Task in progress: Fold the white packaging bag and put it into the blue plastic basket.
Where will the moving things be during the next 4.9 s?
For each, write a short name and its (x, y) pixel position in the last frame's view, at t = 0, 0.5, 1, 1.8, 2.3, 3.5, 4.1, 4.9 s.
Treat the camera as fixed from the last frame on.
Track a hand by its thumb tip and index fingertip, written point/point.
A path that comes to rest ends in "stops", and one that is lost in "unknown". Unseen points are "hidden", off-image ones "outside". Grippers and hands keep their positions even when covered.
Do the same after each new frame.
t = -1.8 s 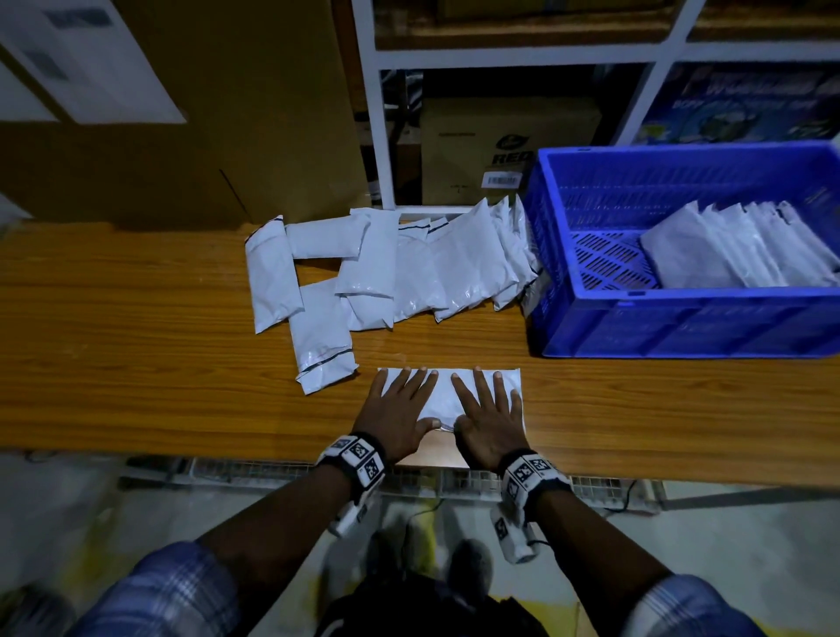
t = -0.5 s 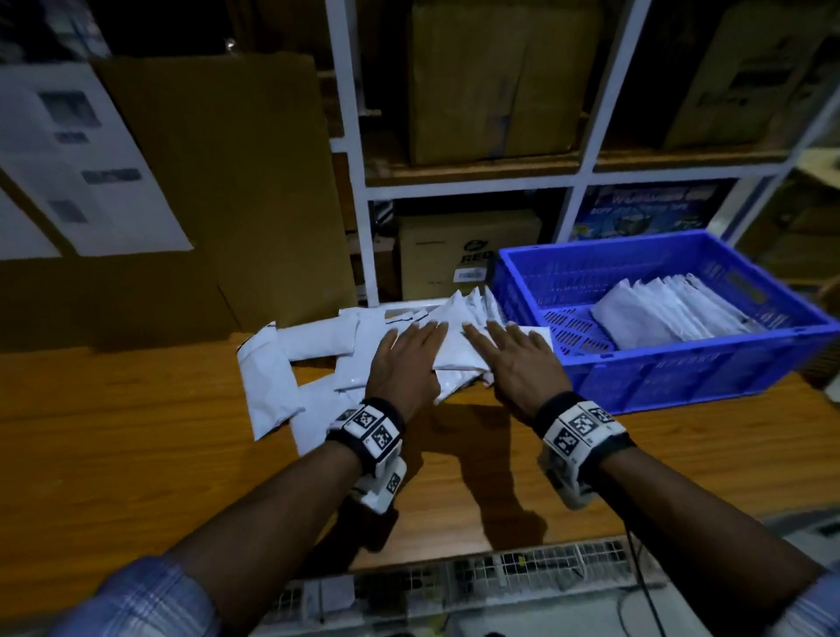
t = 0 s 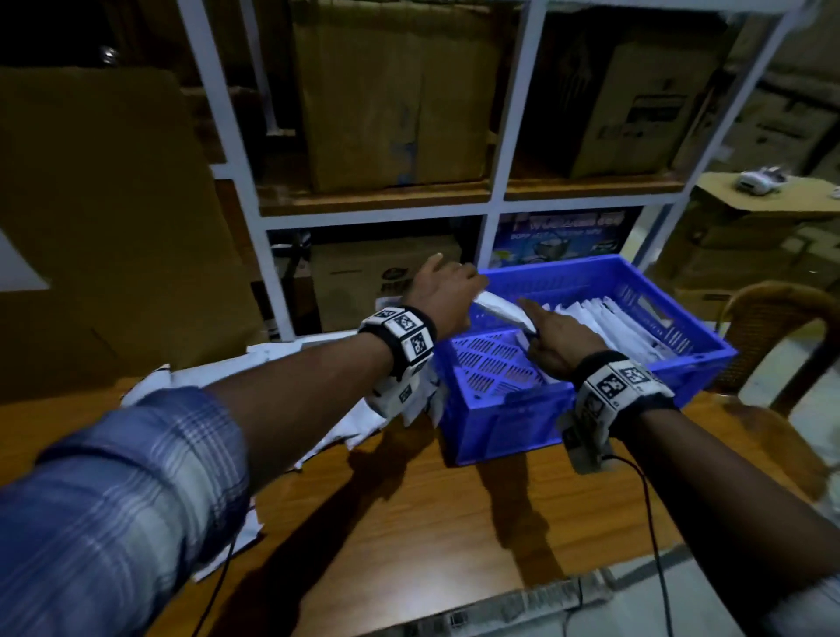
white packaging bag: (501, 310) (537, 344) (546, 358) (547, 377) (547, 365) (543, 346) stops
white packaging bag: (148, 386) (148, 386) (148, 386) (148, 386) (148, 386) (148, 386) (97, 430) (118, 447)
left hand: (469, 312)/(487, 284) (523, 314)/(527, 320) (539, 332)/(541, 335) (542, 354)/(521, 354) (535, 351)/(518, 351) (292, 498)/(289, 457) (190, 449)/(153, 430) (168, 468)/(134, 434)
right hand: (529, 335)/(523, 309) (550, 339)/(548, 343) (545, 332)/(535, 336) (533, 357)/(528, 360) (544, 344)/(549, 351) (298, 497)/(303, 446) (205, 451)/(201, 421) (185, 433)/(151, 431)

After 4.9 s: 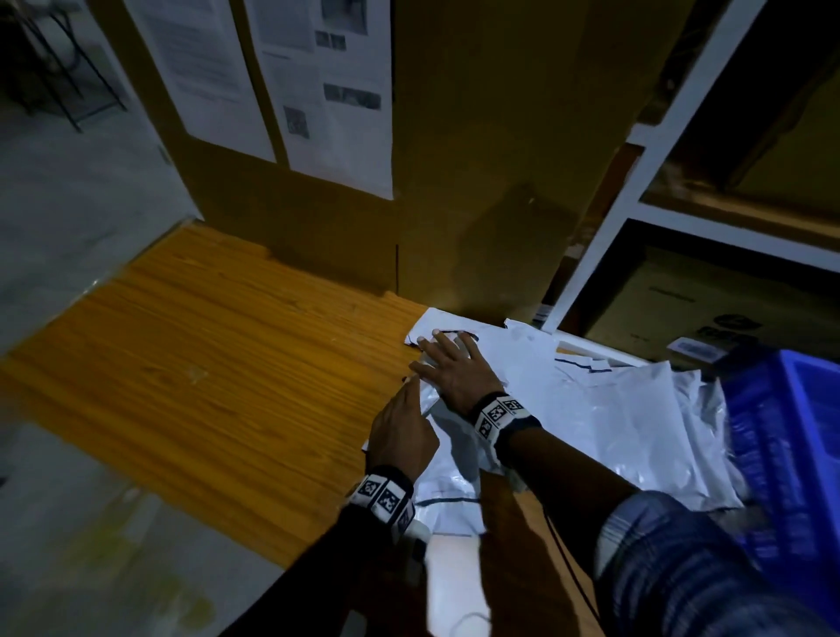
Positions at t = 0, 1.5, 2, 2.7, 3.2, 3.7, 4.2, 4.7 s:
white packaging bag: (415, 391) outside outside outside outside outside outside outside
left hand: (422, 414)/(408, 369) (559, 621)/(554, 568) (550, 635)/(554, 575) (557, 630)/(562, 574) (562, 633)/(563, 574) (562, 630)/(558, 573) (558, 628)/(560, 571) outside/(566, 580)
right hand: (442, 387)/(416, 368) (570, 631)/(579, 578) (593, 636)/(597, 582) (581, 636)/(587, 584) outside/(593, 592) outside/(589, 590) outside/(583, 586) outside/(587, 588)

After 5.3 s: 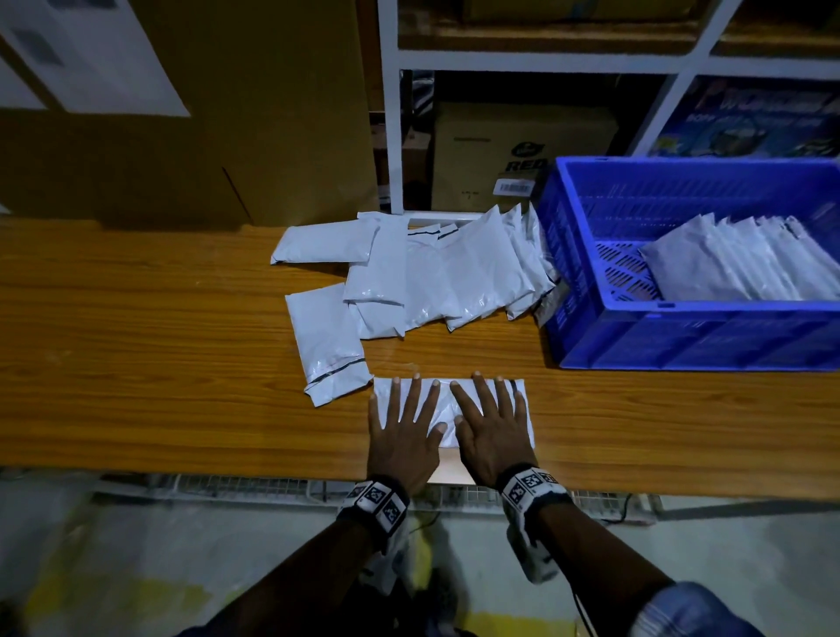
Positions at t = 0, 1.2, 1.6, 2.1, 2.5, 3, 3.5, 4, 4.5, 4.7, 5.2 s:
white packaging bag: (451, 412) (450, 414) (451, 412) (448, 411) (454, 400) (467, 390) (470, 408) stops
left hand: (440, 423)/(432, 387) (449, 429)/(446, 391) (440, 428)/(434, 388) (438, 428)/(433, 389) (436, 407)/(426, 361) (428, 416)/(439, 381) (463, 420)/(458, 380) (458, 416)/(458, 382) (461, 417)/(456, 380) (466, 414)/(465, 378) (469, 421)/(469, 387)
right hand: (463, 419)/(459, 384) (465, 418)/(466, 383) (461, 423)/(457, 386) (467, 434)/(458, 371) (486, 387)/(481, 361) (485, 411)/(484, 373) (471, 419)/(475, 384) (474, 415)/(475, 382) (480, 415)/(487, 380) (482, 413)/(486, 379) (489, 409)/(491, 374)

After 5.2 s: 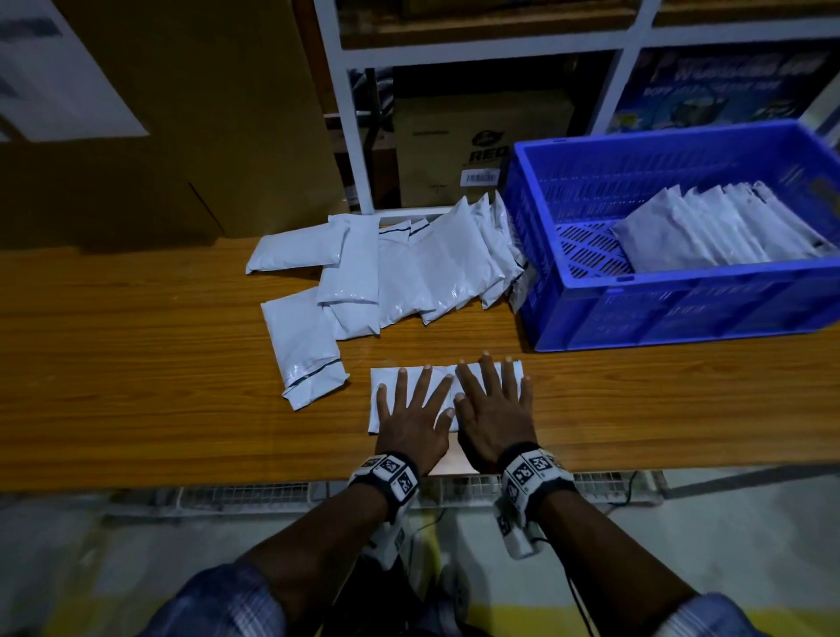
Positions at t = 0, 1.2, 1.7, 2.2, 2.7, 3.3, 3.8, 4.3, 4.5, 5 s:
white packaging bag: (448, 398) (446, 398) (446, 397) (446, 397) (445, 391) (434, 334) (464, 200) (679, 169) (677, 216) (668, 240)
left hand: (446, 411)/(445, 378) (433, 408)/(426, 374) (432, 417)/(428, 379) (438, 430)/(429, 379) (433, 410)/(429, 370) (399, 363)/(412, 311) (421, 206)/(458, 163) (641, 151)/(662, 150) (651, 180)/(668, 184) (642, 215)/(636, 221)
right hand: (464, 397)/(465, 363) (452, 407)/(450, 371) (454, 406)/(450, 373) (454, 406)/(451, 371) (461, 426)/(451, 369) (469, 345)/(434, 303) (509, 237)/(490, 166) (675, 200)/(674, 181) (681, 221)/(684, 209) (665, 202)/(665, 211)

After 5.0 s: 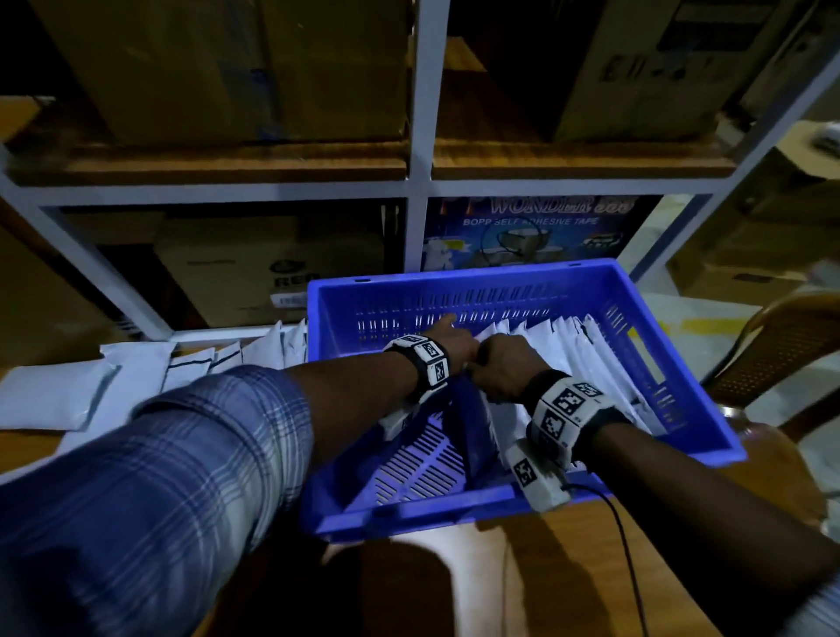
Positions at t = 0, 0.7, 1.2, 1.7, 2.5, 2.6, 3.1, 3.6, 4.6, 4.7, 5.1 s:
white packaging bag: (483, 401) (481, 391) (487, 400) (477, 408) (439, 410) stops
white packaging bag: (266, 349) (266, 349) (266, 349) (266, 349) (266, 349) (266, 349) (271, 379) (254, 395) (215, 599) stops
left hand: (464, 360)/(463, 363) (465, 385)/(446, 369) (465, 388)/(457, 384) (454, 358)/(448, 347) (123, 542)/(138, 484) (138, 519)/(153, 465) (219, 410)/(233, 374) (208, 418)/(242, 360) outside/(165, 620) outside/(169, 612) outside/(172, 590)
right hand: (468, 369)/(475, 371) (443, 419)/(450, 409) (456, 415)/(446, 411) (451, 364)/(469, 377) (113, 556)/(154, 486) (143, 521)/(178, 462) (235, 430)/(267, 378) (220, 423)/(238, 389) outside/(170, 603) outside/(177, 604) outside/(186, 596)

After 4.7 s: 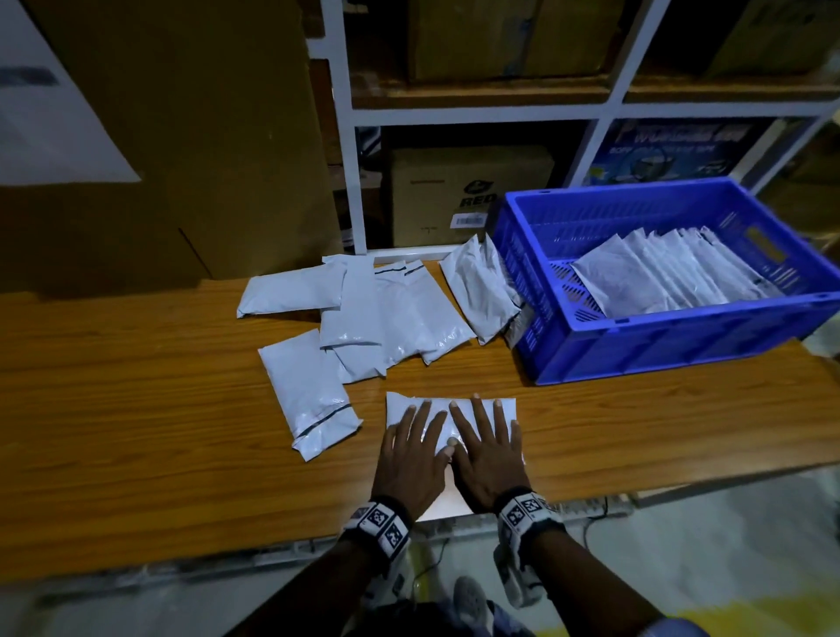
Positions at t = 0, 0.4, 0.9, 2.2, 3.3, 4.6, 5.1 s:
left hand: (446, 448)/(442, 417) (443, 438)/(438, 404) (441, 437)/(440, 401) (448, 425)/(441, 392) (450, 435)/(439, 404) stops
right hand: (456, 441)/(457, 404) (456, 437)/(457, 402) (463, 427)/(462, 395) (456, 423)/(457, 392) (469, 427)/(484, 395) (454, 430)/(455, 395) (468, 425)/(478, 393)

